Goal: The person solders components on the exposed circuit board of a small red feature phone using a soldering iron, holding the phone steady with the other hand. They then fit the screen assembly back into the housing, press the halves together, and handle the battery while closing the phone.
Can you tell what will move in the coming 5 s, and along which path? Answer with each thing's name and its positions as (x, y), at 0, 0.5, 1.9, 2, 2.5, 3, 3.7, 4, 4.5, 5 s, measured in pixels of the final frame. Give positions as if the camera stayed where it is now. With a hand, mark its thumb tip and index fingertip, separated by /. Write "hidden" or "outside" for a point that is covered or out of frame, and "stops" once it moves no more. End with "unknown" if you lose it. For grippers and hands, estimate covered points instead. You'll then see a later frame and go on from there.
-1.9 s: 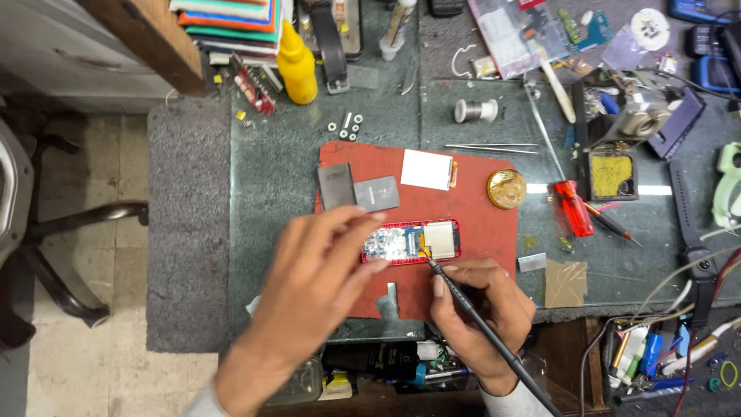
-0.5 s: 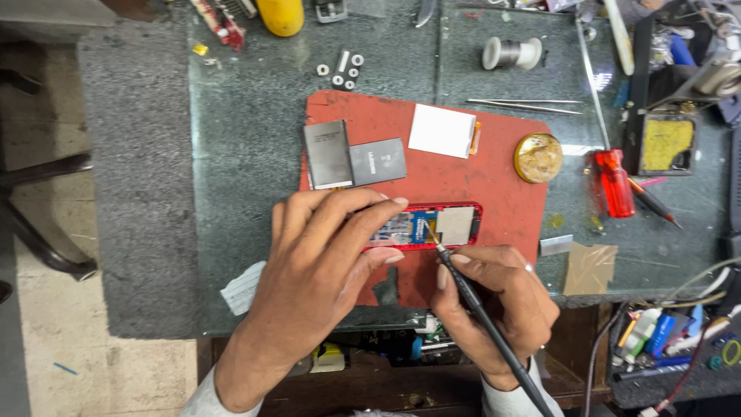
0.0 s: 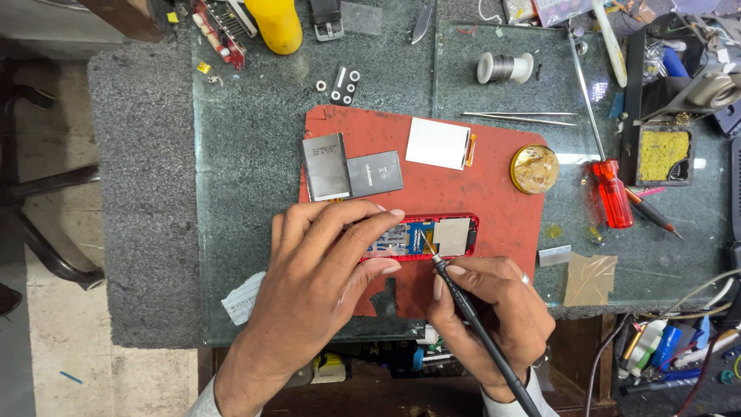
black soldering iron: (482, 336) (478, 329) (484, 336) (484, 336) (485, 339) (486, 342) (488, 352) (495, 358) (510, 370) (523, 393)
left hand: (395, 271)/(395, 217) (397, 268)/(396, 214) (400, 273)/(400, 219) (400, 274)/(400, 220) (401, 276)/(400, 222) (403, 280)/(400, 223) (402, 286)/(399, 228) (402, 288)/(399, 229) (399, 299)/(393, 230) (329, 218)/(279, 147)
right hand: (435, 279)/(463, 272) (433, 274)/(460, 269) (437, 281)/(466, 276) (437, 281)/(466, 277) (440, 283)/(467, 279) (441, 288)/(467, 283) (442, 294)/(466, 288) (449, 294)/(473, 292) (462, 304)/(488, 298) (490, 316)/(517, 309)

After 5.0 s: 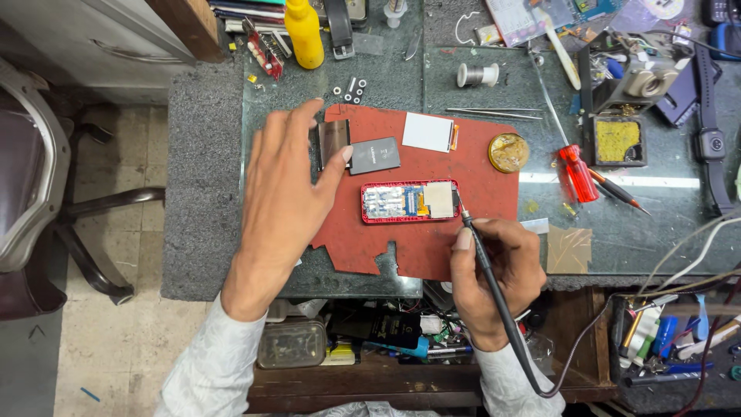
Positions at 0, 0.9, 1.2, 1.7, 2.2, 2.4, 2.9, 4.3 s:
black soldering iron: (494, 290) (499, 291) (497, 286) (465, 260) (453, 246) (451, 242) (451, 241) (448, 234)
red feature phone body: (410, 202) (410, 202) (410, 202) (401, 202) (399, 223) stops
white LCD screen with orange ribbon: (428, 132) (431, 139) (395, 186) (373, 202) (366, 219) (362, 219) (361, 220) (365, 215)
left hand: (346, 154)/(315, 100) (432, 156)/(442, 121) (394, 187)/(406, 154) (376, 238)/(375, 203) (348, 239)/(362, 205) (365, 241)/(366, 203) (355, 241)/(385, 207) (365, 227)/(381, 214)
right hand: (467, 234)/(486, 225) (486, 239)/(511, 239) (489, 238)/(502, 230) (418, 234)/(431, 205) (406, 238)/(421, 202) (407, 237)/(421, 200) (406, 238)/(418, 200) (409, 230)/(417, 196)

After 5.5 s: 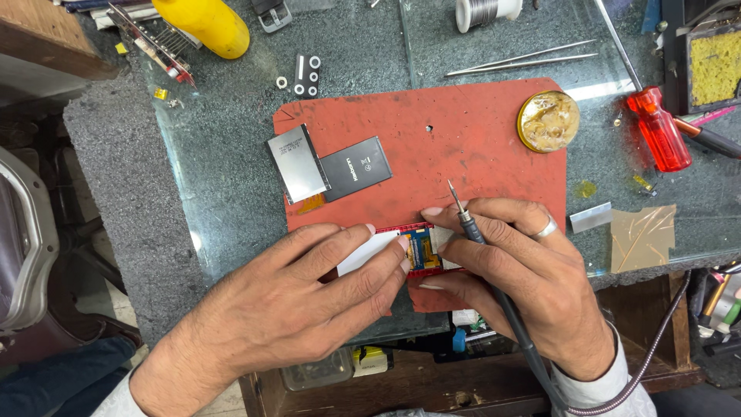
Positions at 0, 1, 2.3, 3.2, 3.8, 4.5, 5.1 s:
black soldering iron: (499, 293) (501, 288) (502, 283) (546, 319) (514, 317) (502, 313) (500, 314)
right hand: (436, 285)/(445, 246) (434, 278)/(450, 241) (435, 274)/(453, 237) (511, 286)/(529, 254) (458, 275)/(473, 252) (450, 276)/(459, 247) (447, 275)/(458, 251)

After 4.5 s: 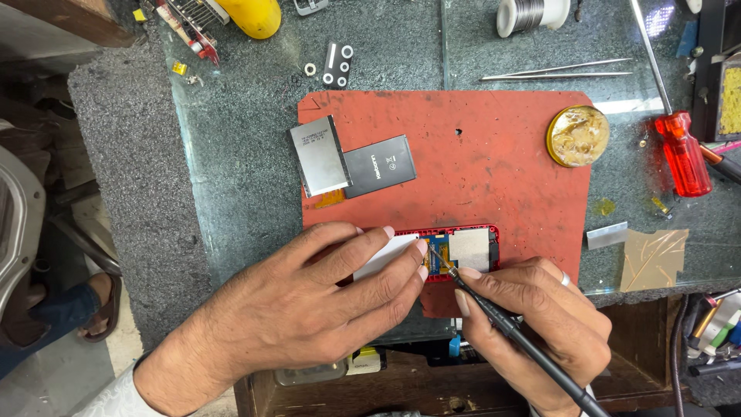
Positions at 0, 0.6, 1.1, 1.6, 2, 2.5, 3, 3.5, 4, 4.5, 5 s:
black soldering iron: (516, 337) (515, 338) (512, 339) (516, 340) (516, 340) (515, 341) (516, 342) (516, 345) (517, 349) stops
right hand: (463, 294)/(477, 267) (460, 293)/(476, 270) (459, 294)/(476, 273) (462, 296)/(478, 273) (460, 296)/(477, 273) (461, 295)/(477, 275) (462, 296)/(475, 275) (460, 295)/(477, 282) stops

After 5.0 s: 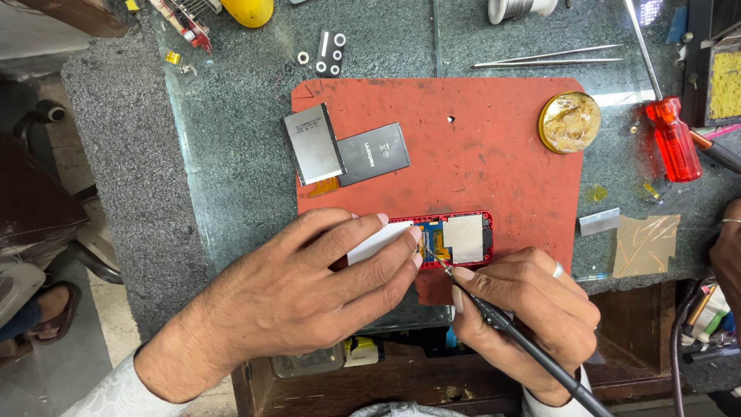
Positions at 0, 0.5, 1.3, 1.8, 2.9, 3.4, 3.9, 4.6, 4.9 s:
black soldering iron: (513, 335) (514, 338) (516, 342) (517, 344) (528, 349) (627, 346) (656, 340) (598, 370) (554, 363)
red feature phone body: (430, 241) (429, 243) (429, 245) (429, 245) (430, 247) (434, 267) (438, 303) (418, 264) (429, 233)
white LCD screen with orange ribbon: (380, 243) (380, 244) (380, 246) (381, 246) (381, 248) (384, 274) (400, 291) (421, 314) (428, 288)
left hand: (374, 289)/(405, 263) (374, 289)/(404, 262) (375, 292)/(407, 266) (374, 293)/(405, 269) (378, 291)/(408, 266) (382, 313)/(422, 272) (435, 328)/(452, 262) (428, 267)/(405, 186) (405, 254)/(398, 170)
right hand: (456, 284)/(469, 269) (457, 286)/(467, 270) (457, 287)/(468, 276) (458, 290)/(468, 282) (464, 296)/(477, 288) (608, 309)/(577, 300) (656, 293)/(619, 288) (565, 320)/(560, 284) (500, 309)/(519, 290)

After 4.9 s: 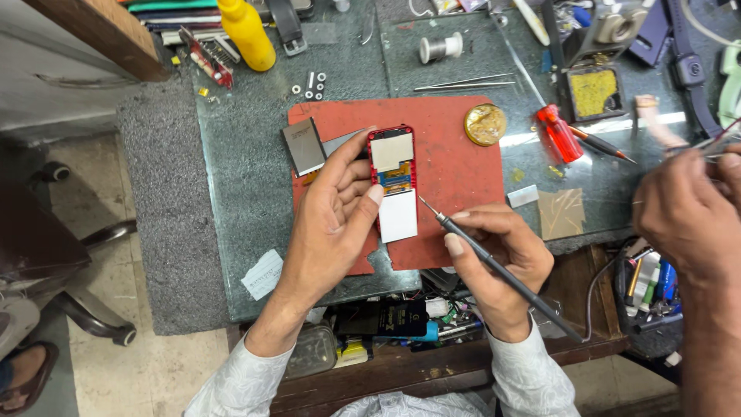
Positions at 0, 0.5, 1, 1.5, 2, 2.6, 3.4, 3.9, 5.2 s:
black soldering iron: (498, 268) (472, 247) (467, 240) (466, 240) (460, 241) stops
red feature phone body: (395, 174) (386, 164) (388, 158) (386, 161) (383, 161) stops
white LCD screen with orange ribbon: (398, 217) (391, 200) (389, 192) (385, 196) (382, 195) stops
left hand: (379, 190)/(370, 131) (377, 185)/(359, 108) (378, 182)/(373, 109) (375, 183)/(370, 108) (373, 183)/(368, 109) (372, 184)/(367, 112) stops
right hand: (455, 235)/(465, 216) (423, 217)/(434, 200) (418, 211)/(430, 194) (417, 211)/(427, 194) (412, 212)/(423, 193) (411, 212)/(420, 194) stops

